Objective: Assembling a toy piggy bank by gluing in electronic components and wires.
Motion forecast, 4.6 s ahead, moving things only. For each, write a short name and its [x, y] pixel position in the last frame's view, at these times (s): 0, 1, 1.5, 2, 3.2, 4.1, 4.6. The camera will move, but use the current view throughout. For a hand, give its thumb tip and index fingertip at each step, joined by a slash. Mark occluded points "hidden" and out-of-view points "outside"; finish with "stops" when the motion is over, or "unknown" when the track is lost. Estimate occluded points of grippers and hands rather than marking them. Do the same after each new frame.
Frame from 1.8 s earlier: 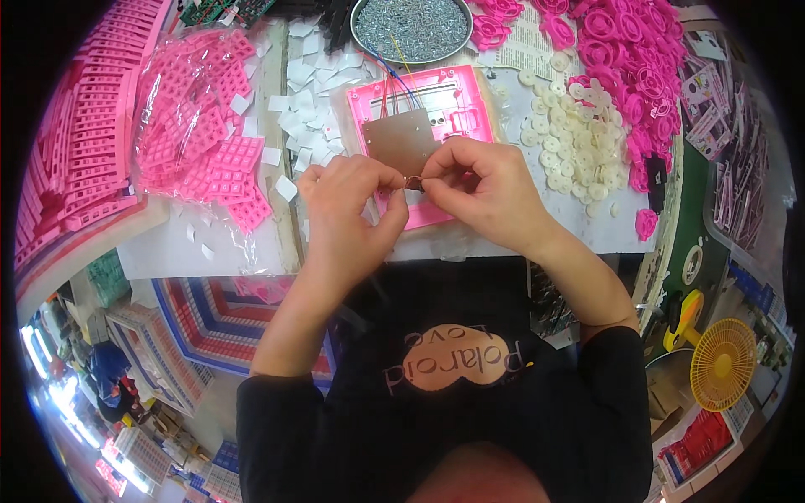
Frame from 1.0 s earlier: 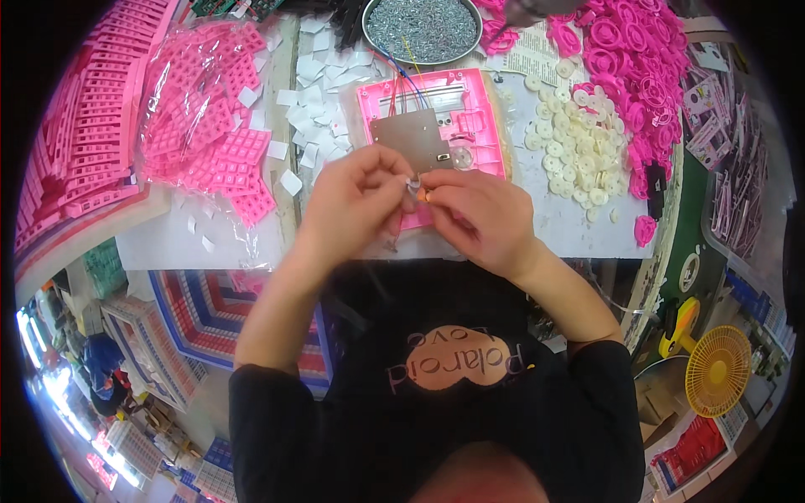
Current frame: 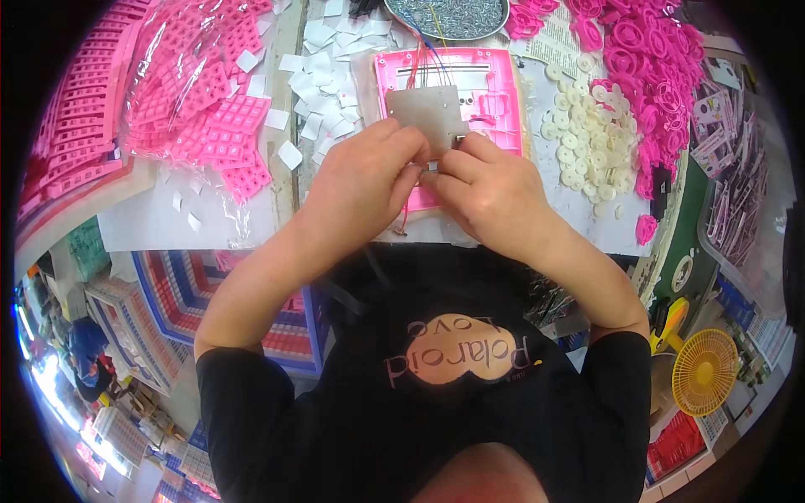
small switch with red and blue wires: [420, 57] [420, 57] [420, 57] [420, 57] [420, 57] [421, 67] [415, 72]
left hand: [413, 164]/[415, 156] [395, 107]/[421, 127] [363, 110]/[415, 128] [391, 139]/[415, 133] [455, 207]/[473, 196] [456, 214]/[490, 196] [415, 29]/[397, 27]
right hand: [450, 198]/[432, 179] [441, 203]/[426, 169] [449, 215]/[421, 180] [441, 206]/[419, 171] [503, 201]/[504, 188] [439, 64]/[456, 61] [426, 103]/[423, 88]

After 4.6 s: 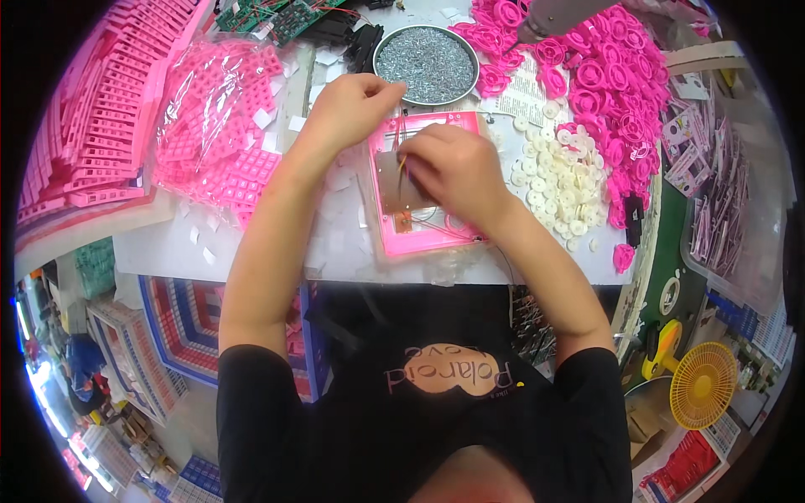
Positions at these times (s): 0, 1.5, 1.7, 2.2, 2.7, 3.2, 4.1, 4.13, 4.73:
small switch with red and blue wires: [400, 136] [396, 140] [413, 134] [417, 141] hidden hidden [443, 144] [442, 144] [440, 157]
left hand: [401, 96]/[387, 93] [407, 113]/[404, 110] [408, 127]/[407, 122] [406, 141]/[404, 133] [426, 145]/[424, 142] [430, 161]/[431, 150] [428, 138]/[413, 136] [428, 138]/[413, 136] [431, 143]/[430, 133]
right hand: [410, 162]/[406, 149] [415, 185]/[405, 176] [460, 155]/[460, 144] [447, 183]/[450, 178] [450, 188]/[457, 184] [452, 184]/[452, 174] [452, 160]/[452, 155] [452, 162]/[453, 156] [465, 175]/[452, 166]

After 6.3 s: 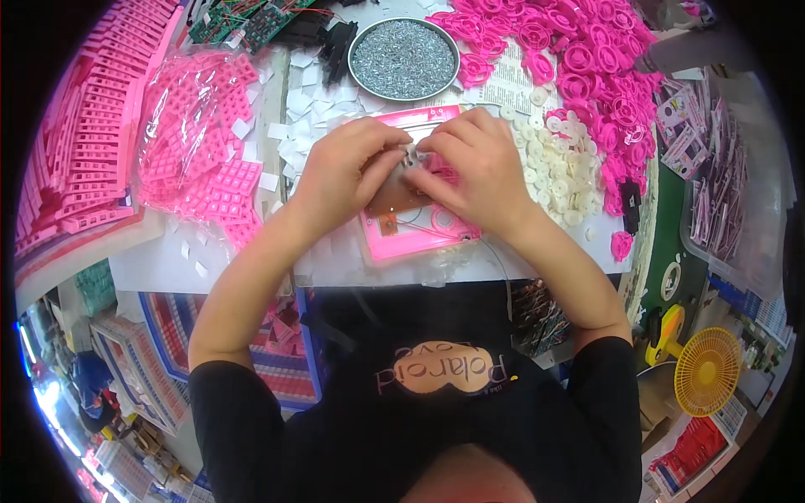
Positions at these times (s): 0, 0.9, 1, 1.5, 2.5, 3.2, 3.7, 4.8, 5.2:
small switch with red and blue wires: [410, 153] [409, 151] [404, 160] [394, 155] [376, 144] [407, 149] [405, 156] [403, 163] [405, 163]
translucent white plastic module: hidden hidden hidden outside [387, 167] [410, 167] [411, 175] [394, 179] [393, 179]
left hand: [395, 153]/[400, 145] [395, 161]/[392, 152] [392, 168]/[394, 157] [387, 175]/[386, 166] [372, 157]/[371, 149] [391, 155]/[392, 146] [386, 171]/[398, 160] [398, 157]/[391, 154] [398, 157]/[391, 154]
right hand: [423, 169]/[428, 153] [428, 171]/[413, 140] [439, 154]/[419, 122] outside [401, 192]/[388, 135] [445, 187]/[427, 140] [448, 189]/[419, 159] [440, 198]/[432, 175] [441, 198]/[432, 172]

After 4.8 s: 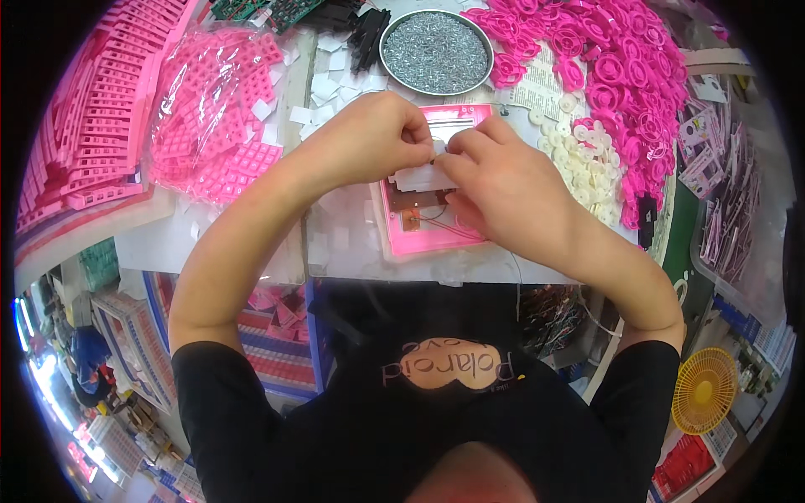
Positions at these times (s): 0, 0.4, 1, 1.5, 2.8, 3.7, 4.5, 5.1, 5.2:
translucent white plastic module: [428, 176] [427, 176] [433, 170] [436, 170] [453, 166] [453, 166] [442, 174] [433, 179] [435, 177]
gray electric screwdriver: outside outside outside hidden [639, 36] [674, 231] [615, 169] [597, 203] [602, 198]
left hand: [425, 151]/[417, 147] [424, 151]/[417, 147] [434, 150]/[429, 151] [435, 152]/[429, 147] [447, 35]/[424, 40] [447, 206]/[450, 195] [429, 200]/[424, 172] [432, 204]/[423, 186] [430, 201]/[422, 185]
right hand: [465, 197]/[459, 173] [467, 198]/[460, 171] [473, 186]/[464, 165] [486, 184]/[471, 144] [562, 23]/outside [566, 247]/[575, 154] [484, 164]/[486, 101] [434, 183]/[446, 145] [445, 187]/[449, 124]

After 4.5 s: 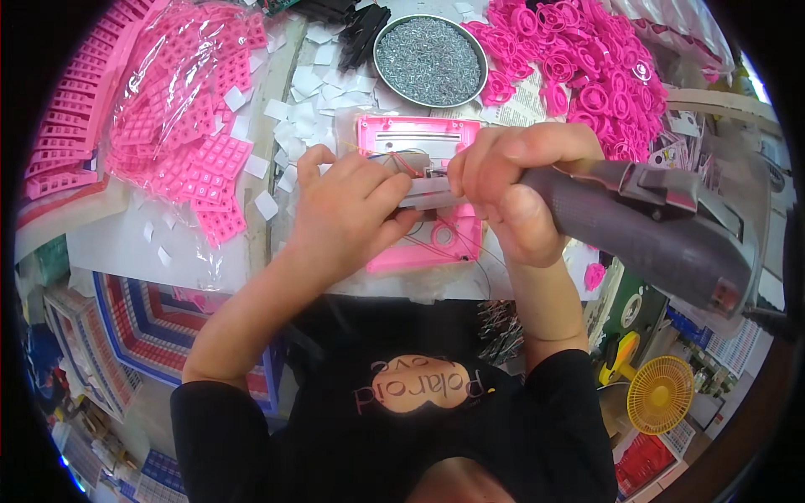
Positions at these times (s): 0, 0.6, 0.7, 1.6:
translucent white plastic module: [431, 192] [422, 197] [424, 195] [430, 141]
gray electric screwdriver: [635, 226] [618, 250] [622, 246] hidden
left hand: [407, 215]/[407, 187] [409, 219]/[405, 201] [408, 217]/[404, 200] [408, 199]/[405, 136]
right hand: [504, 198]/[514, 133] [440, 209]/[459, 169] [455, 216]/[467, 149] [455, 134]/[461, 107]

